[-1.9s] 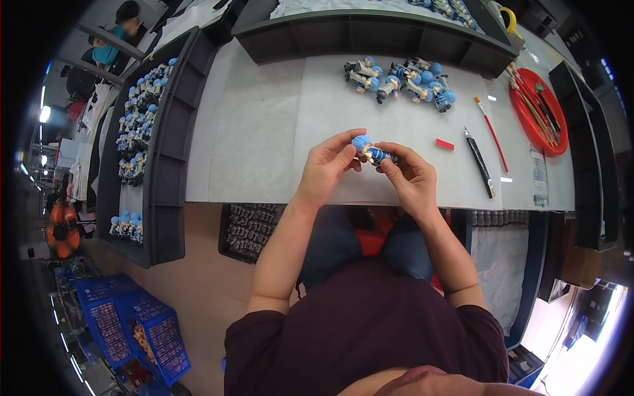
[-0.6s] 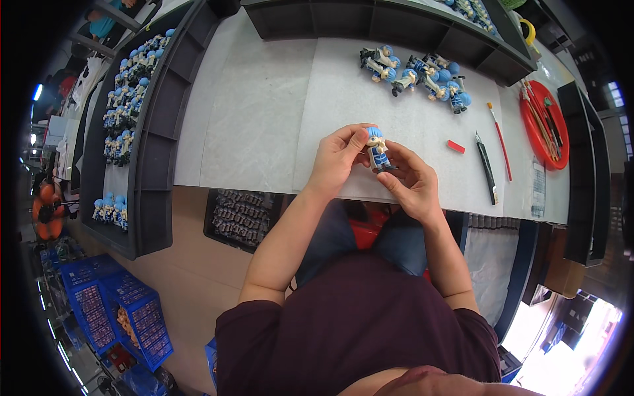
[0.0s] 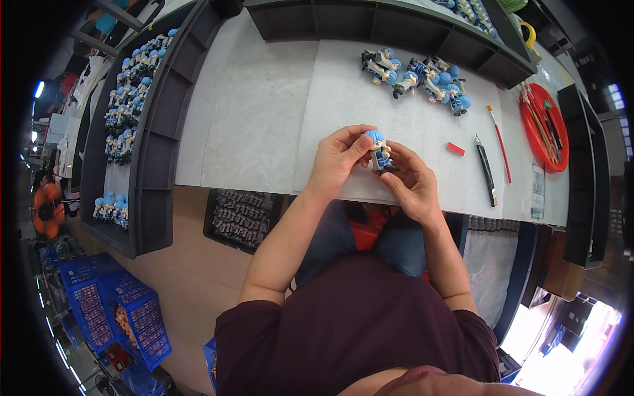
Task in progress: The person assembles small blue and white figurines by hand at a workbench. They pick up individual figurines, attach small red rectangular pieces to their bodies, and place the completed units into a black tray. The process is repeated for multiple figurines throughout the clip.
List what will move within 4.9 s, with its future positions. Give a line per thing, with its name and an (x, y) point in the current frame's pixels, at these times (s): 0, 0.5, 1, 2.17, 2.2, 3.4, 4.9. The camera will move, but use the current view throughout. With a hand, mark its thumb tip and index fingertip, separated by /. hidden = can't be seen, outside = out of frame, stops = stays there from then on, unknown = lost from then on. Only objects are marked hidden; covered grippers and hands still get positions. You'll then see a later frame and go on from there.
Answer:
left hand: (367, 136)/(377, 130) (367, 136)/(376, 130) (362, 130)/(378, 130) (363, 141)/(370, 122) (363, 141)/(370, 122) (361, 149)/(367, 120) (377, 137)/(379, 127)
right hand: (383, 176)/(388, 143) (383, 175)/(390, 141) (379, 178)/(391, 141) (395, 173)/(400, 138) (396, 173)/(400, 138) (386, 168)/(397, 147) (515, 224)/(517, 224)

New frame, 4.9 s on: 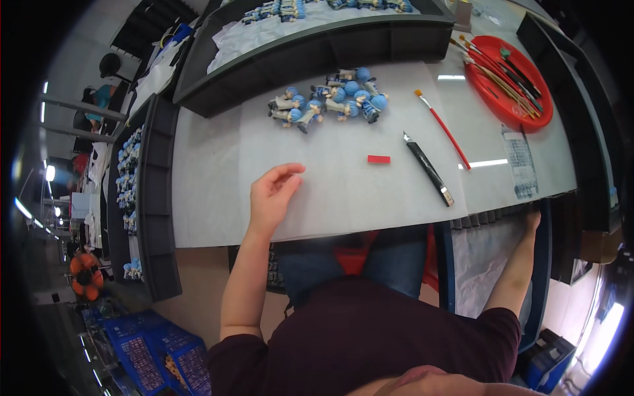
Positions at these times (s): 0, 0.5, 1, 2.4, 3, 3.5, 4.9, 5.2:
blue-haired figurine: (310, 115) (312, 118) (297, 186) stops
left hand: (297, 178)/(300, 167) (313, 132)/(304, 111) (298, 196)/(296, 166) (281, 186)/(287, 170) (282, 189)/(284, 170) (278, 185)/(286, 169) (283, 193)/(281, 172) (285, 194)/(287, 172)
right hand: (528, 200)/(532, 199) (556, 219)/(561, 217) (312, 208)/(310, 189) (306, 213)/(311, 181) (311, 210)/(309, 179) (305, 210)/(310, 179) (310, 204)/(314, 176) (312, 203)/(316, 176)

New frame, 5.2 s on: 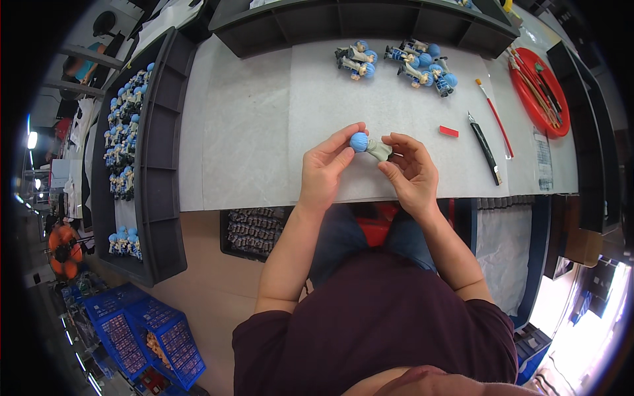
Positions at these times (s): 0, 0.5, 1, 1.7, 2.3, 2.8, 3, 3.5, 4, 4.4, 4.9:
blue-haired figurine: (371, 147) (371, 146) (377, 156) (381, 164) (382, 165) (385, 164) (387, 163) (387, 163) (380, 158) (383, 158) (387, 158)
small red rectangular block: (449, 132) (449, 132) (449, 132) (404, 145) (396, 149) (390, 150) (392, 145) (397, 140) (440, 145) (434, 152) (428, 155)
left hand: (353, 149)/(358, 125) (357, 147)/(359, 126) (370, 158)/(370, 135) (374, 162)/(377, 141) (377, 161)/(379, 141) (378, 159)/(380, 139) (380, 158)/(381, 139) (380, 160)/(381, 139) (374, 169)/(371, 148) (379, 171)/(373, 147) (380, 174)/(381, 151)
right hand: (382, 164)/(392, 135) (386, 159)/(394, 135) (448, 129)/(453, 111) (413, 136)/(401, 129) (394, 149)/(392, 135) (388, 153)/(390, 136) (389, 146)/(391, 130) (396, 141)/(400, 123) (433, 148)/(432, 129) (432, 154)/(435, 134) (429, 158)/(429, 150)

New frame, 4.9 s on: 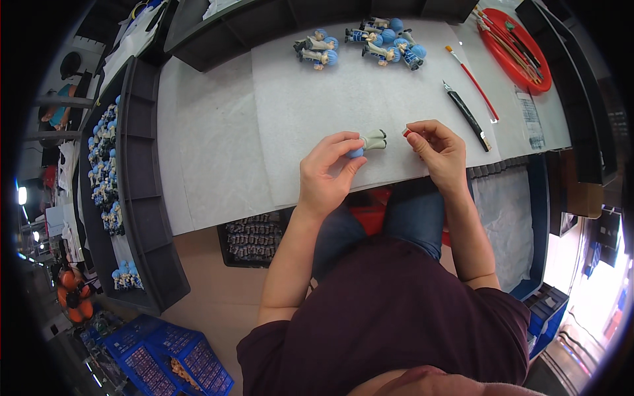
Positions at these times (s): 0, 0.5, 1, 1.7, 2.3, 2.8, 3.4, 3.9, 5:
blue-haired figurine: (366, 144) (367, 145) (368, 149) (366, 146) (362, 141) (365, 149) (513, 192) (459, 192) hidden
blue-haired figurine: (318, 57) (318, 57) (318, 57) (318, 57) (318, 57) (318, 57) (318, 57) (318, 57) (363, 103)
small red rectangular block: (407, 133) (408, 134) (410, 129) (384, 138) (406, 108) (412, 103) stops
left hand: (361, 161)/(358, 138) (362, 162)/(356, 145) (359, 164)/(356, 144) (357, 160)/(356, 142) (359, 152)/(350, 137) (357, 167)/(348, 143) (337, 158)/(333, 132) (334, 156)/(331, 133) (360, 98)/(353, 84)
right hand: (409, 136)/(408, 127) (411, 136)/(411, 127) (410, 132)/(414, 119) (387, 135)/(386, 126) (406, 107)/(408, 97) (378, 160)/(376, 139) (513, 197)/(513, 196) (460, 198)/(463, 198) (461, 164)/(463, 152)

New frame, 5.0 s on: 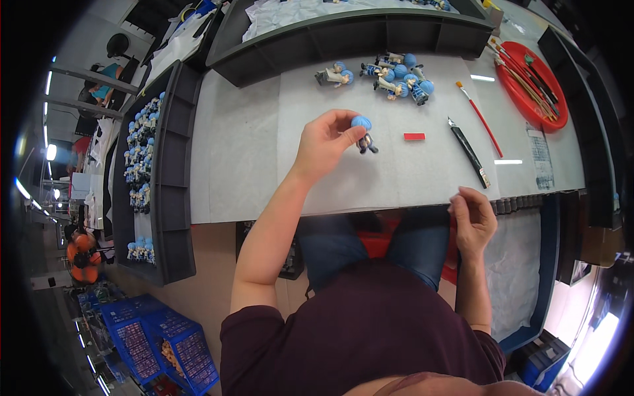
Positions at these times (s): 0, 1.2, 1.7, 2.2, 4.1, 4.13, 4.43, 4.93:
blue-haired figurine: (365, 135) (351, 166) (351, 165) (353, 165) (357, 161) stops
left hand: (362, 129)/(360, 116) (337, 151)/(347, 144) (336, 152)/(347, 143) (340, 156)/(347, 145) stops
right hand: (456, 199)/(458, 188) (362, 181)/(362, 159) (361, 185)/(363, 157) (362, 187)/(367, 154) (378, 166)/(365, 161) stops

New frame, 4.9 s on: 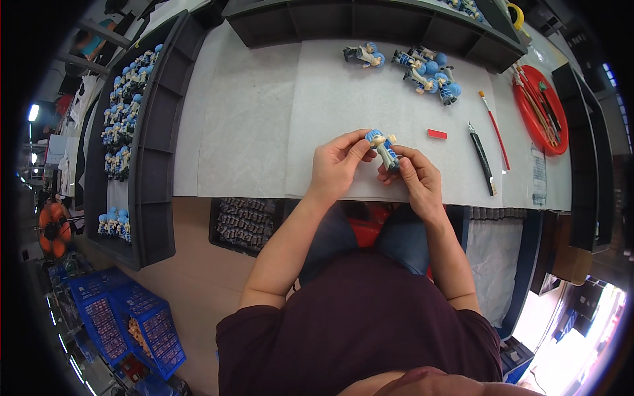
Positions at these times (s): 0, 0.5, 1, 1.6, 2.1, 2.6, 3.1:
left hand: (367, 141)/(373, 132) (367, 141)/(372, 132) (364, 139)/(373, 132) (360, 140)/(366, 126) (366, 142)/(370, 126) (363, 145)/(366, 124) (361, 148)/(364, 121)
right hand: (403, 158)/(388, 149) (401, 159)/(386, 149) (404, 159)/(390, 148) (384, 171)/(391, 141) (385, 170)/(396, 138) (381, 174)/(396, 139) (390, 167)/(398, 147)

